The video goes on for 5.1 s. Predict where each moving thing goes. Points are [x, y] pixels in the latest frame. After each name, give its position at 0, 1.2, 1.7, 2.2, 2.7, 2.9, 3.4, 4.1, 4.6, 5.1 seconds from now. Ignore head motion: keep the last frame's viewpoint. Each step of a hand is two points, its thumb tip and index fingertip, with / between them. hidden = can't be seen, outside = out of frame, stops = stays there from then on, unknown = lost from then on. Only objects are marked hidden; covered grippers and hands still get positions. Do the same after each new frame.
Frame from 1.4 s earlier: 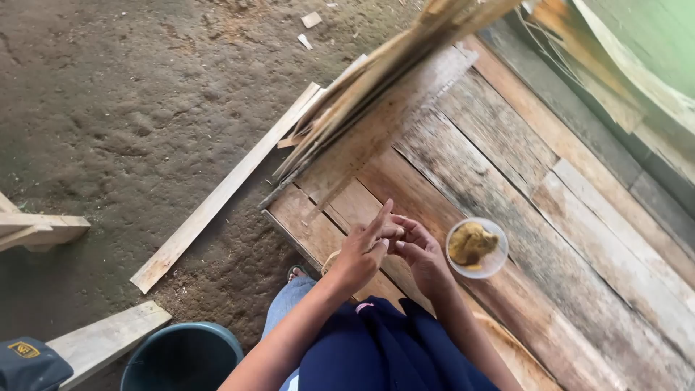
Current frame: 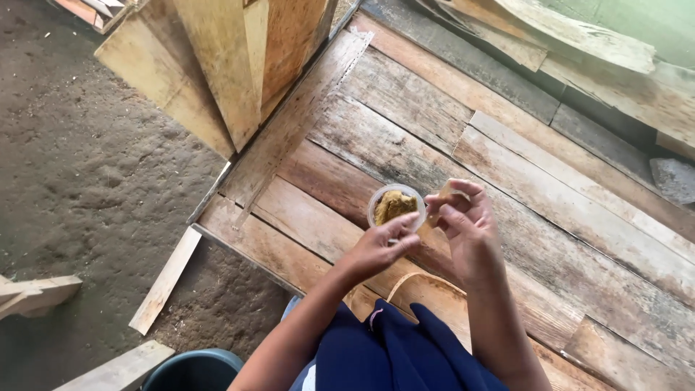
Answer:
perforated tan paper tape strip: [432, 217] [398, 204] [407, 192] [378, 241] [407, 231] [432, 231] [470, 203] [466, 143] [459, 144] [407, 212]
left hand: [418, 239]/[420, 216] [379, 226]/[381, 240] [382, 224]/[382, 240] [379, 257]/[371, 285] [396, 256]/[411, 244] [422, 259]/[430, 241] [478, 176]/[474, 178] [484, 104]/[481, 106] [474, 93]/[474, 95] [407, 150]/[405, 149]
right hand: [445, 209]/[455, 186] [499, 183]/[503, 154] [392, 252]/[383, 207] [395, 237]/[386, 206] [422, 217]/[403, 204] [438, 218]/[432, 195] [470, 220]/[466, 215] [459, 160]/[451, 163] [453, 165]/[448, 169] [406, 261]/[404, 272]

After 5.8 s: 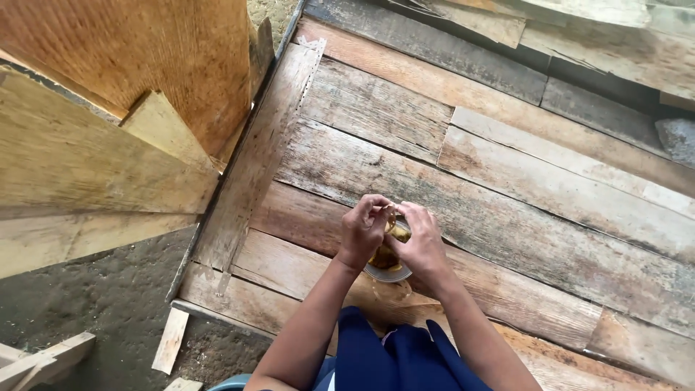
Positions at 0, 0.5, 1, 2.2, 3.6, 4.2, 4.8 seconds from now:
perforated tan paper tape strip: [389, 230] [408, 258] [415, 268] [405, 276] [464, 172] [449, 170] [434, 169]
left hand: [392, 206]/[389, 206] [386, 189]/[387, 186] [368, 200]/[368, 197] [385, 207]/[387, 208] [491, 71]/[493, 64] [473, 99]/[479, 98] [456, 103]/[459, 97]
right hand: [381, 239]/[396, 210] [382, 320]/[380, 300] [449, 330]/[459, 331] [390, 245]/[394, 212] [451, 243]/[445, 234] [439, 204]/[425, 212] [421, 204]/[411, 215]

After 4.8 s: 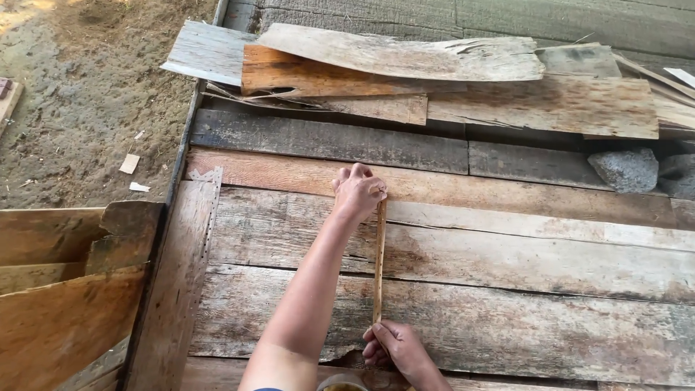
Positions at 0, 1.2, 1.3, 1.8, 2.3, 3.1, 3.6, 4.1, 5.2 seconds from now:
perforated tan paper tape strip: [379, 277] [377, 282] [378, 286] [378, 285] [376, 288] [376, 296] [377, 303] [374, 307] [403, 307]
left hand: [382, 196]/[384, 187] [383, 208]/[389, 190] [384, 208]/[391, 192] [385, 218]/[388, 190] [370, 227]/[394, 193] [379, 262]/[390, 240] [388, 290]/[388, 243] [385, 299]/[387, 243] [424, 169]/[411, 133]
right hand: [374, 325]/[367, 340] [374, 321]/[367, 336] [374, 321]/[367, 337] [373, 321]/[367, 338] [371, 321]/[366, 337] [372, 320]/[366, 337] [372, 321]/[366, 338] [366, 316]/[362, 337] [403, 304]/[388, 317]

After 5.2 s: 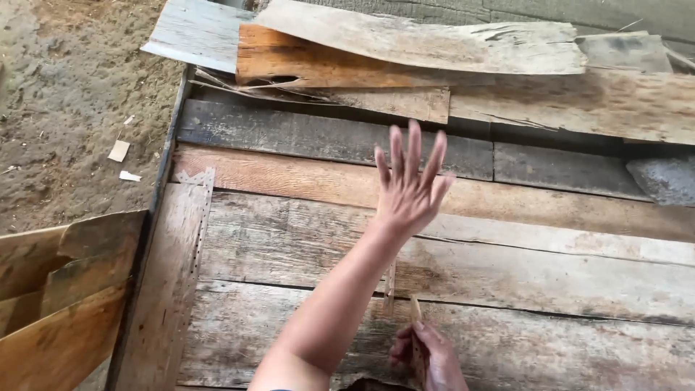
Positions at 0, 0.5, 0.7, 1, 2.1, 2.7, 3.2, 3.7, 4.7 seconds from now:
perforated tan paper tape strip: [417, 324] [413, 324] [412, 322] [415, 327] [420, 353] outside outside outside outside
left hand: [451, 176]/[437, 133] [443, 169]/[435, 132] [458, 149]/[439, 106] [446, 173]/[436, 136] [428, 266]/[422, 229] outside outside outside outside
right hand: [418, 321]/[400, 334] [412, 325]/[396, 337] [412, 322]/[397, 334] [415, 325]/[400, 335] [422, 318]/[405, 324] outside outside outside outside

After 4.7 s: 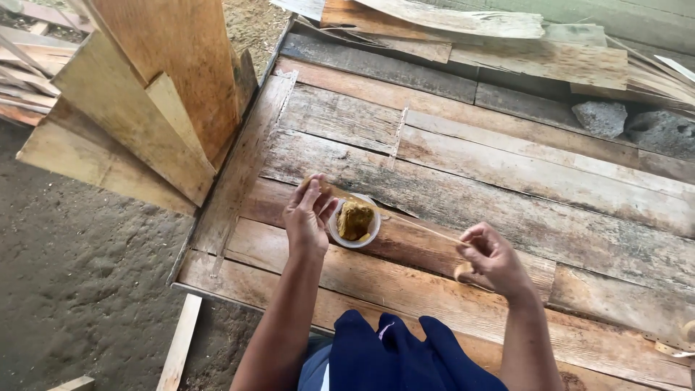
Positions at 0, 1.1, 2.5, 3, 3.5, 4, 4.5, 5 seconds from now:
clear plastic cup with yellow sponge: [354, 220] [354, 220] [354, 220] [354, 220] [354, 220] [354, 220] [354, 220] [555, 223]
perforated tan paper tape strip: [418, 226] [434, 227] [550, 274] [612, 270] [611, 258] [622, 252] [611, 273] [594, 270]
left hand: [315, 183]/[315, 179] [302, 196]/[302, 192] [408, 220]/[401, 204] [495, 255]/[492, 227] [508, 229]/[501, 212] [507, 218]/[502, 206] [524, 219]/[523, 211] [555, 199]/[551, 192]
right hand: [460, 253]/[462, 244] [550, 274]/[538, 261] [607, 292]/[601, 287] [694, 305]/[686, 301] [641, 293]/[651, 300] [655, 299]/[646, 282] [592, 261]/[589, 247] [571, 228]/[586, 218]

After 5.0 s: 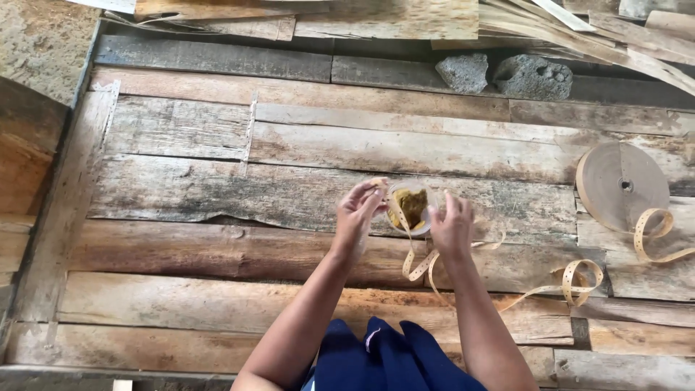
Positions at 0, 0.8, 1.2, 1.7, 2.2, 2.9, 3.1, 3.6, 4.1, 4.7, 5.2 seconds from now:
clear plastic cup with yellow sponge: [409, 210] [414, 195] stops
perforated tan paper tape strip: [429, 264] [504, 235] [501, 245] [428, 230] [402, 169] [461, 267] [469, 293] [485, 318] [488, 361] [495, 338] [479, 308]
left hand: [384, 193]/[383, 183] [392, 193]/[392, 186] [394, 189]/[395, 184] [395, 134]/[398, 133] [390, 23]/[391, 49] [442, 231]/[452, 215] [419, 259]/[424, 256] [427, 233]/[431, 228] [498, 239]/[507, 235] [494, 267]/[497, 259] [426, 239]/[426, 235]
right hand: [430, 210]/[444, 196] [431, 211]/[448, 181] [396, 203]/[407, 166] [400, 207]/[410, 174] [402, 208]/[414, 160] [441, 310]/[435, 307] [447, 334]/[455, 338] [437, 380]/[433, 380] [483, 335]/[483, 331] [480, 336]/[471, 345] [431, 298]/[428, 308]

